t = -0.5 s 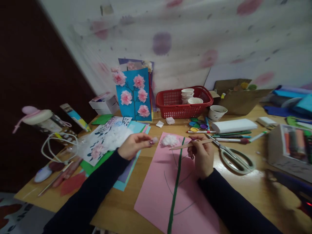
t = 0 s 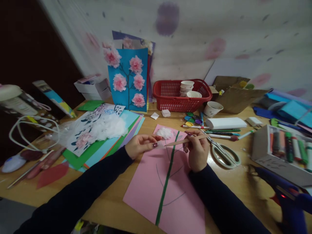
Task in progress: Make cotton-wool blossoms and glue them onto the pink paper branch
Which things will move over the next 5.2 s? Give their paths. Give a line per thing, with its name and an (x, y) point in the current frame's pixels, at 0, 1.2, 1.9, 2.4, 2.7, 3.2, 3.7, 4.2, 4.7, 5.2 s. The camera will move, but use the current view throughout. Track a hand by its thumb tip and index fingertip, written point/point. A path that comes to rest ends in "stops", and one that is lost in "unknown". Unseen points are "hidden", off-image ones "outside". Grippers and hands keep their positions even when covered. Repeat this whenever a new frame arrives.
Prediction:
wooden craft stick: (186, 140) (178, 143) (173, 146) (176, 144) (184, 142) (177, 144) (178, 143) (179, 136) stops
small pale pink tissue square: (161, 144) (160, 151) (158, 153) (158, 151) (161, 150) (157, 151) (157, 150) (153, 144) (162, 138) (162, 137)
left hand: (160, 146)/(156, 146) (160, 150)/(159, 147) (161, 154)/(159, 149) (161, 148)/(159, 146) (161, 152)/(159, 143) (162, 153)/(161, 142) (160, 151)/(160, 140) (156, 145)/(148, 129) (162, 138)/(158, 122) (162, 137)/(160, 123)
right hand: (188, 135)/(188, 134) (180, 138)/(180, 136) (176, 139)/(175, 138) (180, 138)/(180, 136) (187, 137)/(187, 135) (180, 138)/(180, 136) (180, 137)/(181, 136) (182, 131)/(180, 131) (183, 131)/(180, 131) (181, 133)/(179, 130)

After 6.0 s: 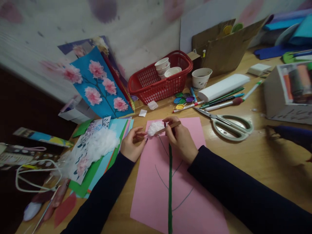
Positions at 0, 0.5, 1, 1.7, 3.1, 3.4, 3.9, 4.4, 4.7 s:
wooden craft stick: (167, 128) (173, 126) (176, 123) (174, 126) (161, 140) (163, 138) (160, 140) stops
left hand: (147, 138)/(143, 129) (135, 142)/(135, 136) (82, 144)/(80, 138) (103, 127)/(104, 130) (148, 151)/(148, 143) (148, 151)/(148, 143) (145, 149)/(144, 140) stops
right hand: (166, 125)/(163, 124) (173, 121)/(171, 119) (178, 118)/(177, 117) (176, 119)/(176, 118) (159, 131)/(160, 131) (161, 130)/(162, 129) (158, 132)/(159, 132) stops

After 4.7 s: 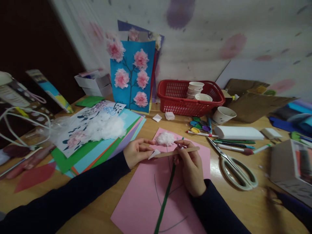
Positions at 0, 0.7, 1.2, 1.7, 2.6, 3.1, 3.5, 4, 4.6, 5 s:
wooden craft stick: (175, 153) (180, 151) (180, 150) (185, 151) (183, 151) (192, 148) (191, 148) (189, 147) (185, 147) (184, 147)
small pale pink tissue square: (155, 154) (154, 155) (154, 154) (158, 154) (153, 151) (142, 132) (162, 140) stops
left hand: (157, 155)/(153, 145) (158, 153)/(153, 143) (157, 149)/(154, 144) (159, 156)/(155, 145) (155, 152)/(152, 137) (142, 136)/(141, 119) (159, 147)/(162, 133) (161, 144)/(165, 130) (163, 142)/(165, 130) (160, 138)/(163, 128)
right hand: (178, 145)/(176, 143) (184, 144)/(182, 142) (184, 143)/(182, 142) (189, 144)/(189, 141) (185, 145)/(183, 140) (197, 143)/(188, 144) (198, 142)/(188, 144) (194, 141)/(183, 145) (188, 142)/(180, 145) (187, 142)/(179, 145)

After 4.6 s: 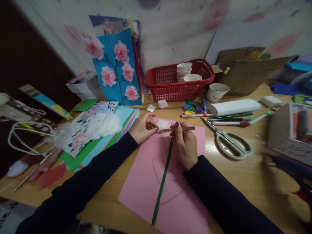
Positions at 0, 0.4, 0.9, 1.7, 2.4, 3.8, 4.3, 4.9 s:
wooden craft stick: (176, 129) (176, 130) (184, 129) (178, 128) (178, 128) (165, 136) (176, 133) (170, 131)
small pale pink tissue square: (118, 150) (118, 150) (118, 150) (116, 146) (156, 132) hidden hidden hidden
left hand: (157, 129)/(157, 118) (154, 126)/(155, 116) (131, 118)/(130, 114) (117, 147)/(110, 146) (154, 136)/(156, 128) (156, 144)/(153, 120) stops
right hand: (178, 124)/(172, 129) (177, 124)/(171, 129) (190, 121)/(182, 126) (180, 121)/(173, 129) (181, 120)/(173, 127) (161, 135)/(159, 139) (175, 128)/(170, 133) (171, 127)/(166, 131)

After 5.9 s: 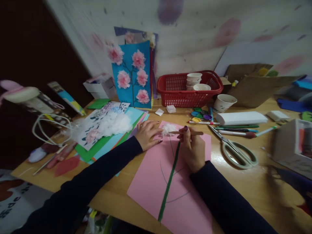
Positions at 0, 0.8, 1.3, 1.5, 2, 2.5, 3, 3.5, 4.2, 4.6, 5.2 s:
wooden craft stick: (185, 133) (188, 132) (188, 132) (188, 132) (188, 132) (185, 135) (183, 135) (174, 139) (186, 141) (196, 135) (182, 137)
small pale pink tissue square: hidden hidden (114, 104) (131, 110) (167, 131) (167, 134) hidden hidden hidden hidden hidden
left hand: (161, 140)/(162, 131) (113, 110)/(110, 107) (116, 106)/(111, 101) (131, 113)/(127, 103) (166, 139)/(168, 130) (166, 135)/(167, 125) (164, 148)/(160, 128) (165, 148)/(161, 126) (164, 148)/(161, 128) (171, 137)/(170, 133) (166, 139)/(165, 139)
right hand: (187, 128)/(180, 132) (191, 126)/(181, 131) (191, 127)/(182, 132) (191, 126)/(182, 131) (192, 127)/(182, 132) (186, 130)/(180, 135) (182, 132)/(176, 134) (171, 140)/(168, 142) (185, 137)/(177, 138) (204, 127)/(194, 132) (181, 133)/(175, 137)

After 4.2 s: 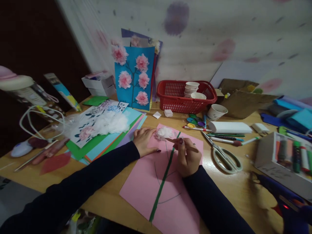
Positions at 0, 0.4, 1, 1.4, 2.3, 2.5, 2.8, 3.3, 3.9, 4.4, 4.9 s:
wooden craft stick: (181, 144) (191, 140) (178, 141) (181, 139) (179, 142) (178, 141) (175, 140) (174, 140) (159, 152) (155, 151) (175, 142)
left hand: (160, 151)/(158, 131) (167, 140)/(166, 136) (162, 141)/(162, 141) (161, 138)/(163, 138) (161, 136)/(163, 136) (161, 136)/(163, 136) (161, 136)/(163, 136) (161, 148)/(161, 129) (159, 142)/(161, 124) (157, 141)/(161, 125) (161, 150)/(161, 125)
right hand: (181, 141)/(173, 141) (198, 133)/(189, 137) (178, 137)/(171, 140) (182, 135)/(176, 139) (180, 138)/(173, 139) (178, 138)/(172, 139) (175, 137)/(170, 139) (173, 138)/(168, 139) (157, 148)/(155, 149) (154, 149)/(153, 149) (175, 140)/(168, 139)

